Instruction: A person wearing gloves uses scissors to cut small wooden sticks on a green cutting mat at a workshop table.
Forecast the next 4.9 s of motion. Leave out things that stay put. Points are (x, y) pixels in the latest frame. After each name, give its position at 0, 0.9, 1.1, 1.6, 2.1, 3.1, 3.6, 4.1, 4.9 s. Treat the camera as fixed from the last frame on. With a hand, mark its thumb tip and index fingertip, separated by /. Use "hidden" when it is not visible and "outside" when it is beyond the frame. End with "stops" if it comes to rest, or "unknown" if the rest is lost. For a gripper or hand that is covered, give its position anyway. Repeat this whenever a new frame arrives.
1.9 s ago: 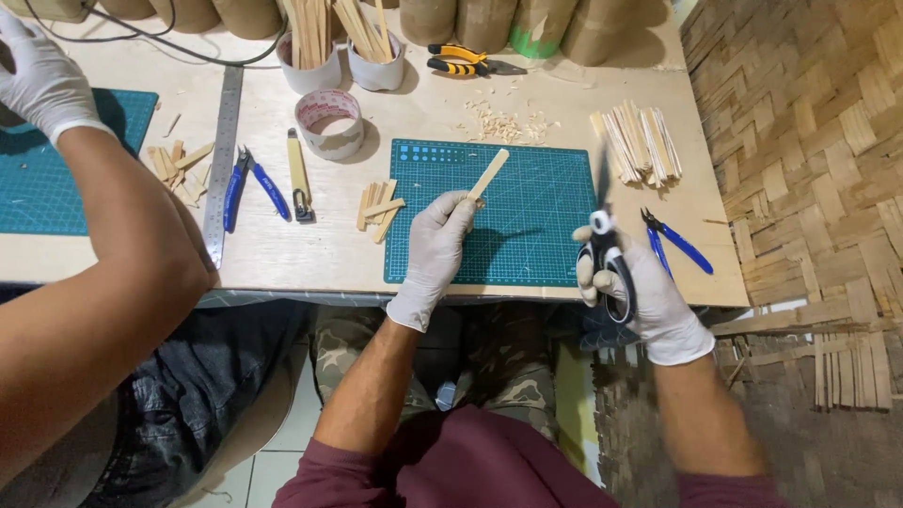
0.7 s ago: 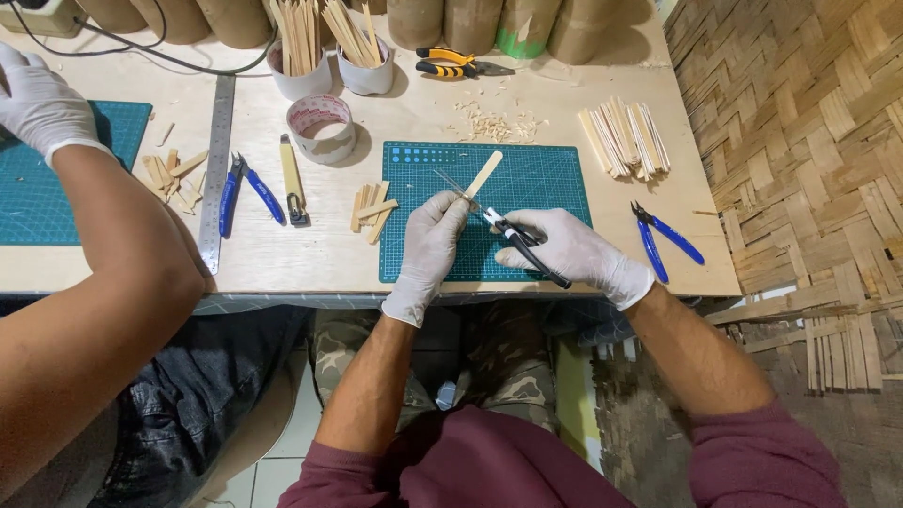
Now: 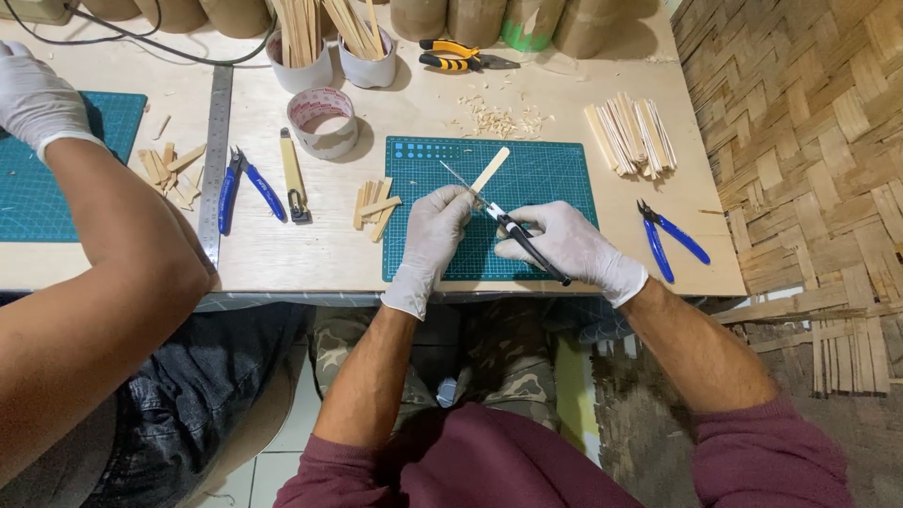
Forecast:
black and white scissors: (502, 217) (499, 203) (499, 203) (496, 204) (508, 207) (534, 234) stops
flat wooden craft stick: (485, 175) (487, 174) (488, 174) (488, 175) (474, 194) (428, 155) (435, 161) (464, 174) (435, 167)
short wooden stick piece: hidden hidden hidden hidden (449, 142) (448, 135) (451, 150) (475, 163) (453, 172)
left hand: (476, 199)/(482, 206) (477, 194)/(480, 200) (472, 196)/(479, 198) (473, 192)/(481, 201) (472, 188)/(479, 196) (441, 164)/(430, 147) (457, 168)/(436, 156) (480, 183)/(462, 170) (455, 168)/(436, 165)
right hand: (497, 248)/(500, 233) (492, 231)/(502, 240) (492, 229)/(502, 236) (489, 228)/(497, 233) (489, 232)/(507, 234) (438, 151)/(444, 119) (456, 144)/(443, 116) (478, 163)/(466, 143) (460, 185)/(460, 174)

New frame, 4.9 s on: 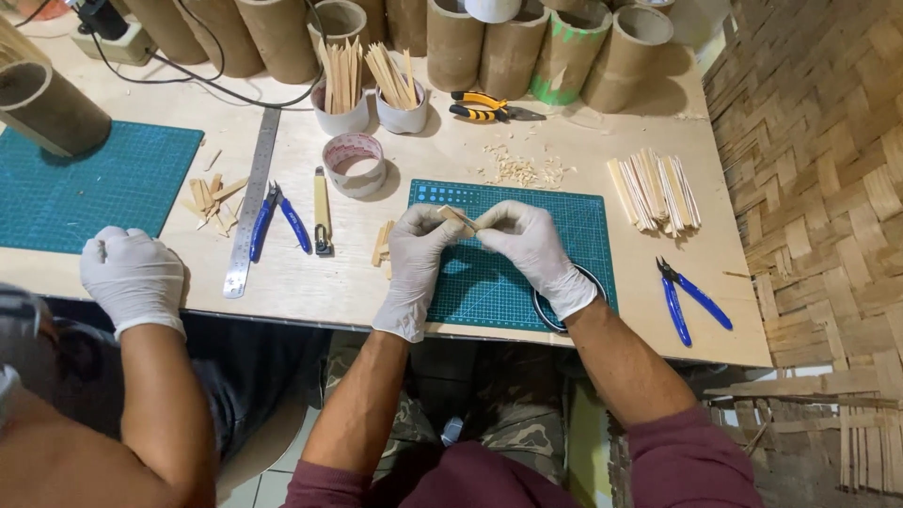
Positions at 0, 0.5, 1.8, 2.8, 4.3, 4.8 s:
flat wooden craft stick: (453, 216) (464, 219) (483, 228) (490, 224) (473, 239) (478, 246)
short wooden stick piece: (468, 223) (469, 218) hidden hidden (473, 233) (480, 242)
left hand: (471, 218)/(454, 213) (482, 225)/(461, 216) (493, 244)/(479, 238) (500, 240)/(487, 227) (471, 235)/(473, 229) (477, 231)/(481, 238)
right hand: (476, 234)/(476, 223) (475, 244)/(469, 227) (486, 233)/(485, 219) (482, 224)/(488, 208) (468, 261)/(478, 206) (473, 258)/(478, 217)

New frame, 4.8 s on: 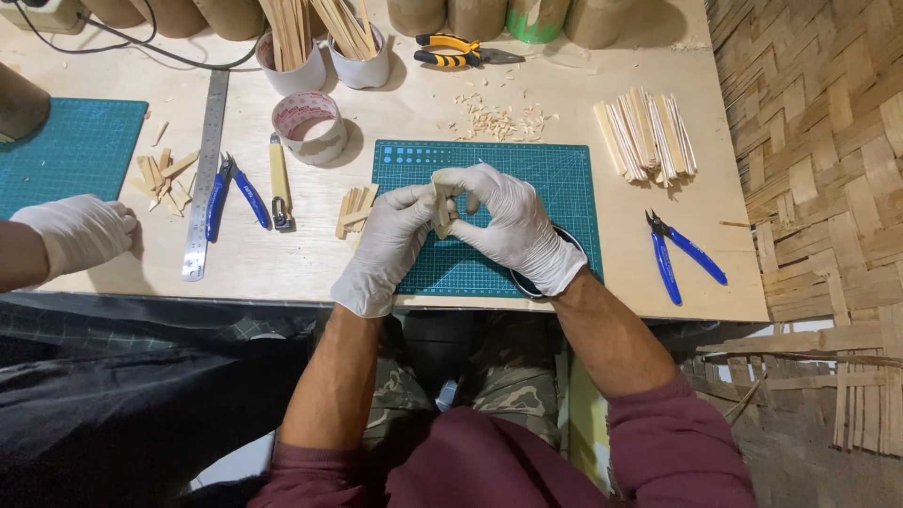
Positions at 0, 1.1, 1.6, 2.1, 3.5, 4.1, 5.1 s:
black and white scissors: (523, 282) (523, 282) (523, 282) (523, 282) (523, 282) (523, 282) (548, 199)
flat wooden craft stick: (442, 209) (458, 197) (457, 189) (459, 192) (491, 232) (490, 230) (463, 208)
short wooden stick piece: (440, 205) hidden hidden hidden (413, 213) stops
left hand: (440, 192)/(447, 200) (471, 201)/(465, 199) (468, 193)/(463, 182) (468, 199)/(466, 190) (502, 247)/(504, 227) (501, 242)/(502, 208) (468, 217)/(474, 209)
right hand: (437, 222)/(436, 176) (457, 194)/(458, 182) (458, 191)/(457, 178) (465, 190)/(455, 178) (494, 233)/(486, 223) (484, 236)/(472, 203) (552, 234)/(540, 219)

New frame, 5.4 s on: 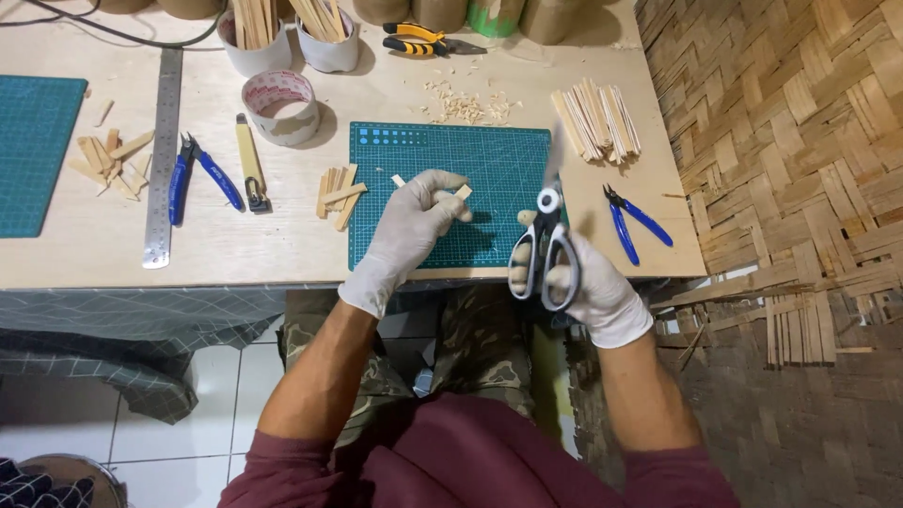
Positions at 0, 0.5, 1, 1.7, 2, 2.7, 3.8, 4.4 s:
black and white scissors: (547, 212) (511, 241) (517, 242) (516, 246) (505, 240) (493, 223) (532, 160) (526, 166)
flat wooden craft stick: (461, 193) (471, 207) (479, 216) (481, 222) (477, 220) (464, 206) (359, 166) (356, 172)
left hand: (464, 207)/(473, 189) (472, 217)/(482, 212) (481, 225)/(487, 226) (485, 228)/(487, 231) (479, 229)/(481, 233) (469, 213)/(470, 218) (367, 178)/(354, 157) (365, 176)/(349, 160)
right hand: (536, 279)/(518, 223) (518, 290)/(500, 244) (521, 287)/(510, 240) (520, 292)/(511, 240) (510, 282)/(499, 240) (499, 261)/(489, 234) (524, 190)/(546, 146) (525, 201)/(540, 154)

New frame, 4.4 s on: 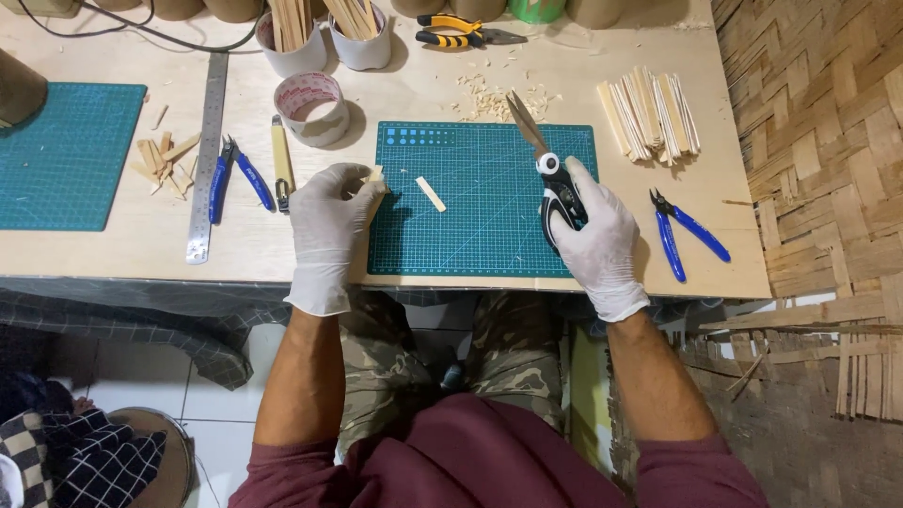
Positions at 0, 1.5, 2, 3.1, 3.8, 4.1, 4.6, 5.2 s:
black and white scissors: (550, 172) (521, 187) (520, 190) (520, 190) (520, 190) (520, 190) (524, 194) (598, 144)
short wooden stick piece: (430, 193) hidden hidden hidden hidden hidden (468, 159) (454, 142)
long wooden craft stick: hidden hidden hidden (676, 128) (507, 138) (496, 146) (475, 134) (454, 122)
left hand: (384, 181)/(368, 164) (475, 128)/(494, 80) (451, 120)/(477, 97) (459, 115)/(482, 108) (500, 120)/(512, 94) (499, 126)/(505, 110) (484, 108)/(487, 110) (469, 96)/(471, 97)
right hand: (551, 209)/(568, 159) (538, 224)/(539, 181) (674, 121)/(670, 118) (671, 132)/(675, 127) (529, 160)/(518, 148) (510, 170)/(517, 160) (536, 229)/(542, 181) (596, 198)/(567, 159)

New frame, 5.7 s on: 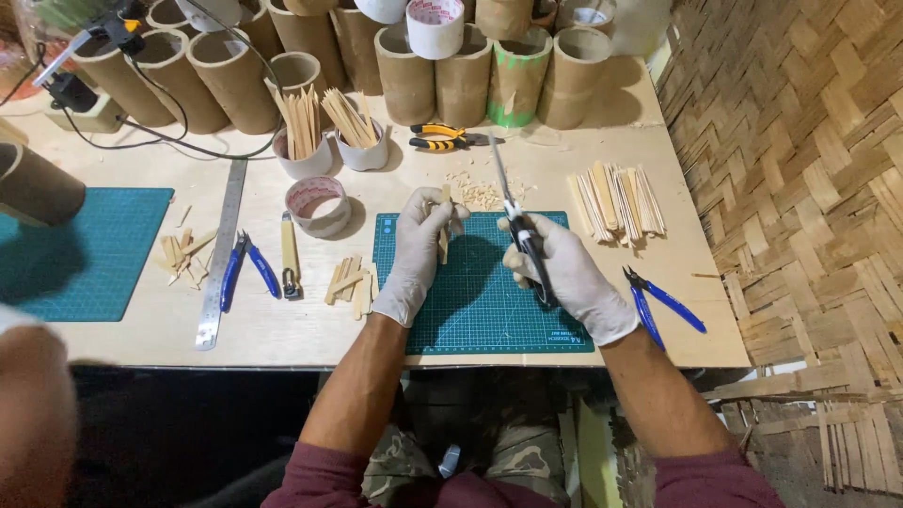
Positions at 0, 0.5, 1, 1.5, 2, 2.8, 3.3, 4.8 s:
black and white scissors: (516, 223) (515, 205) (479, 227) (474, 227) (475, 228) (477, 228) (476, 226) (483, 226)
long wooden craft stick: (444, 223) (449, 226) (449, 229) (448, 232) (450, 233) (455, 235) (455, 237) (462, 241)
left hand: (453, 203)/(449, 201) (460, 203)/(453, 189) (457, 199)/(452, 191) (457, 201)/(450, 200) (459, 201)/(452, 201) (463, 203)/(455, 206) (465, 205)/(456, 206) (470, 212)/(463, 212)
right hand: (500, 262)/(504, 225) (494, 238)/(502, 203) (464, 260)/(473, 226) (463, 263)/(472, 226) (467, 263)/(476, 226) (466, 259)/(472, 228) (469, 263)/(472, 232) (472, 254)/(472, 250)

